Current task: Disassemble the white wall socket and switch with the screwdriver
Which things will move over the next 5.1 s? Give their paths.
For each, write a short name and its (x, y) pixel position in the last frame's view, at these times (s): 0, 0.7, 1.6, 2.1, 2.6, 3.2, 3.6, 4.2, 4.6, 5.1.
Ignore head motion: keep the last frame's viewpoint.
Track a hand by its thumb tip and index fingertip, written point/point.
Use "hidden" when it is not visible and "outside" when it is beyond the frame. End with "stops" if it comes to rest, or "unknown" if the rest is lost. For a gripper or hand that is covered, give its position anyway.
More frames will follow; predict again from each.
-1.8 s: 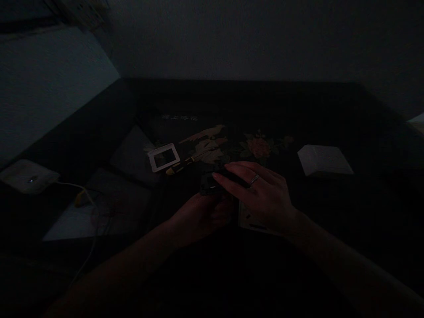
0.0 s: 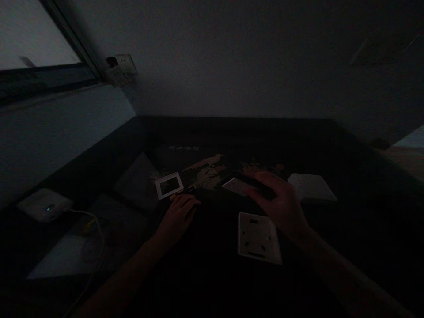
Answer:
socket module with white face and black back: (242, 185) (303, 201) (293, 211) (243, 215) (208, 191) (205, 197) (197, 234) (197, 237) (202, 230) (201, 213)
open white socket back box: (258, 238) (260, 240) (183, 226) (151, 221) (155, 216) (160, 209) (161, 210) (160, 209) (160, 209) (162, 204)
left hand: (193, 207)/(201, 205) (252, 285)/(257, 223) unknown
right hand: (246, 187)/(241, 177) (303, 202)/(302, 198) (296, 212)/(296, 204) (251, 213)/(252, 206) (213, 190)/(213, 184) (213, 195)/(212, 189) (216, 235)/(204, 237) (211, 250)/(201, 245) (213, 246)/(205, 239) (204, 232)/(199, 216)

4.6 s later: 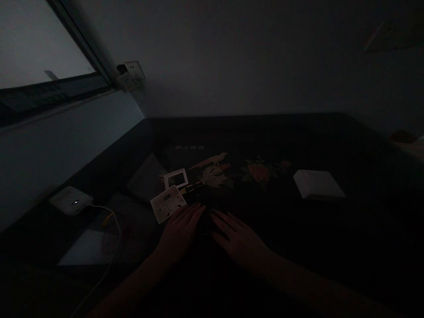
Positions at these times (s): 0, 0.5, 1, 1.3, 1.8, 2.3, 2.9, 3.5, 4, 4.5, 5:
socket module with white face and black back: (206, 223) (203, 207) (209, 209) stops
white wall switch unit: (319, 185) (319, 185) (319, 185) (319, 185) (316, 184) (294, 197) (250, 239) (247, 241) (245, 241) (248, 243) (251, 239)
left hand: (192, 221)/(205, 208) (186, 202)/(190, 190) (176, 212)/(184, 199) (172, 215)/(182, 203) (227, 217)/(238, 218) (255, 256)/(272, 250) (254, 261)/(232, 201) (256, 256)/(244, 207) (256, 261)/(247, 209) (259, 264)/(248, 216) (266, 266)/(251, 216)
right hand: (218, 239)/(210, 232) (210, 226)/(205, 211) (207, 243)/(204, 218) (210, 243)/(206, 217) (310, 190)/(316, 164) (289, 211)/(290, 181) (251, 258)/(249, 212) (245, 261)/(251, 216) (244, 275)/(251, 216) (262, 257)/(252, 226) (270, 258)/(251, 226)

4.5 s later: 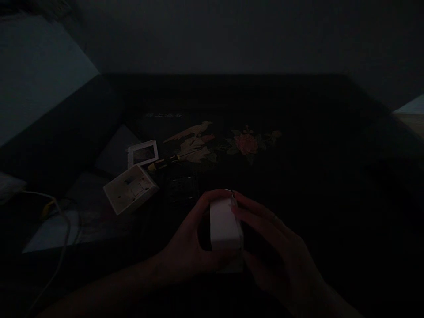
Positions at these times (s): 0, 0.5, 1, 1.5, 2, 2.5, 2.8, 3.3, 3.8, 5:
white wall switch unit: (227, 230) (231, 225) (230, 219) (228, 217) (225, 219) (225, 213) (221, 210) (220, 214) (203, 207) (242, 223)
white switch cover frame: hidden hidden hidden hidden hidden (238, 208) (235, 210) (232, 212) (207, 194) (225, 221)
left hand: (238, 255)/(229, 197) (246, 255)/(232, 197) (245, 247)/(236, 195) (242, 244)/(234, 197) (242, 247)/(233, 201) (241, 238)/(231, 195) (235, 231)/(227, 191) (235, 235)/(219, 182) (200, 208)/(195, 169) (246, 276)/(229, 189)
right hand: (243, 246)/(232, 211) (252, 246)/(231, 212) (252, 243)/(236, 225) (245, 243)/(232, 229) (239, 242)/(225, 233) (248, 234)/(234, 228) (247, 232)/(235, 230) (238, 236)/(230, 199) (212, 257)/(233, 181) (228, 249)/(240, 187)

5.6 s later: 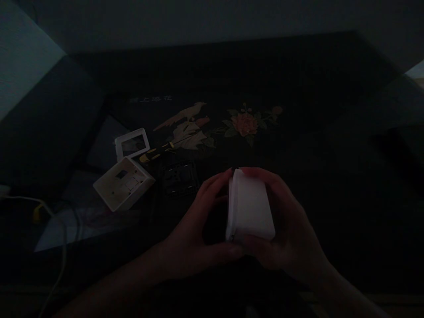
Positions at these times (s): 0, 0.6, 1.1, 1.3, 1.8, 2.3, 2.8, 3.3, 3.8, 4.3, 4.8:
white wall switch unit: (250, 207) (245, 212) (243, 214) (243, 215) (242, 210) (265, 214) (284, 218) (271, 225) (271, 228) (285, 212) (247, 202)
white switch cover frame: (232, 205) hidden hidden hidden (225, 195) (214, 191) (128, 127) (136, 126) (142, 136) stops
white switch rocker: hidden hidden hidden hidden hidden (241, 213) (264, 219) (246, 225) (247, 226) (271, 186) (251, 196)
left hand: (244, 257)/(233, 174) (227, 239)/(242, 184) (223, 253)/(244, 193) (222, 250)/(242, 194) (213, 219)/(236, 190) (205, 179)/(217, 167) (95, 112)/(116, 99) (138, 112)/(140, 109) (144, 127)/(139, 120) (258, 281)/(235, 161) (245, 235)/(230, 169)
right hand: (235, 229)/(245, 174) (230, 226)/(242, 186) (222, 232)/(235, 192) (222, 231)/(234, 191) (227, 228)/(234, 188) (259, 221)/(259, 178) (317, 185)/(268, 167) (289, 201)/(256, 178) (294, 195)/(256, 176) (326, 193)/(273, 165) (279, 193)/(257, 169)

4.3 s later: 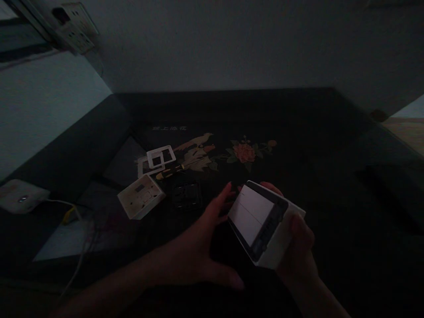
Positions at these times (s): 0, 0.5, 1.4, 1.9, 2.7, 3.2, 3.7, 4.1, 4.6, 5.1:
white wall switch unit: (265, 224) (239, 216) (241, 226) (238, 221) (233, 221) (232, 221) (232, 221) (229, 220) stops
yellow and black screwdriver: (173, 171) (173, 171) (162, 175) (212, 148) (313, 205) (307, 213) (300, 221) (293, 217) (287, 219) (276, 220)
white switch rocker: (256, 204) (242, 211) (247, 223) (245, 218) (238, 220) (237, 220) (237, 220) (234, 219) stops
left hand: (241, 275)/(230, 183) (238, 248)/(228, 189) (240, 261)/(238, 198) (227, 246)/(236, 199) (233, 239)/(237, 198) (231, 241)/(236, 198) (231, 240)/(235, 198) (228, 237)/(235, 199) (238, 238)/(237, 200) (238, 233)/(236, 201)
right hand: (288, 210)/(259, 188) (258, 208)/(246, 190) (165, 181)/(162, 172) (219, 158)/(199, 137) (321, 206)/(350, 190) unknown

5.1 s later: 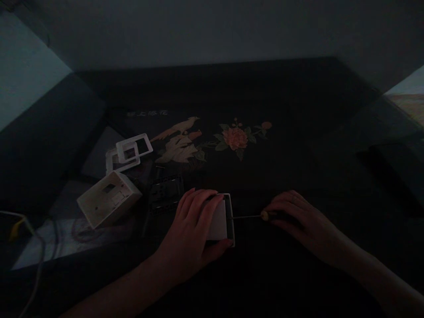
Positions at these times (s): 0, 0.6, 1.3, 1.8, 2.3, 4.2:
yellow and black screwdriver: (271, 216) (279, 221) (271, 218) (273, 215) (281, 211) (275, 213)
white switch rocker: (220, 221) (218, 220) (206, 216) (216, 221) (168, 171) hidden
left hand: (227, 235)/(224, 199) (225, 238)/(223, 199) (228, 246)/(219, 194) (228, 241)/(225, 197) (178, 179)/(169, 152) unknown
right hand: (272, 217)/(264, 215) (309, 225)/(280, 219) (275, 219)/(261, 214) (278, 218)/(264, 211) (287, 215)/(277, 208) (281, 218)/(268, 207)

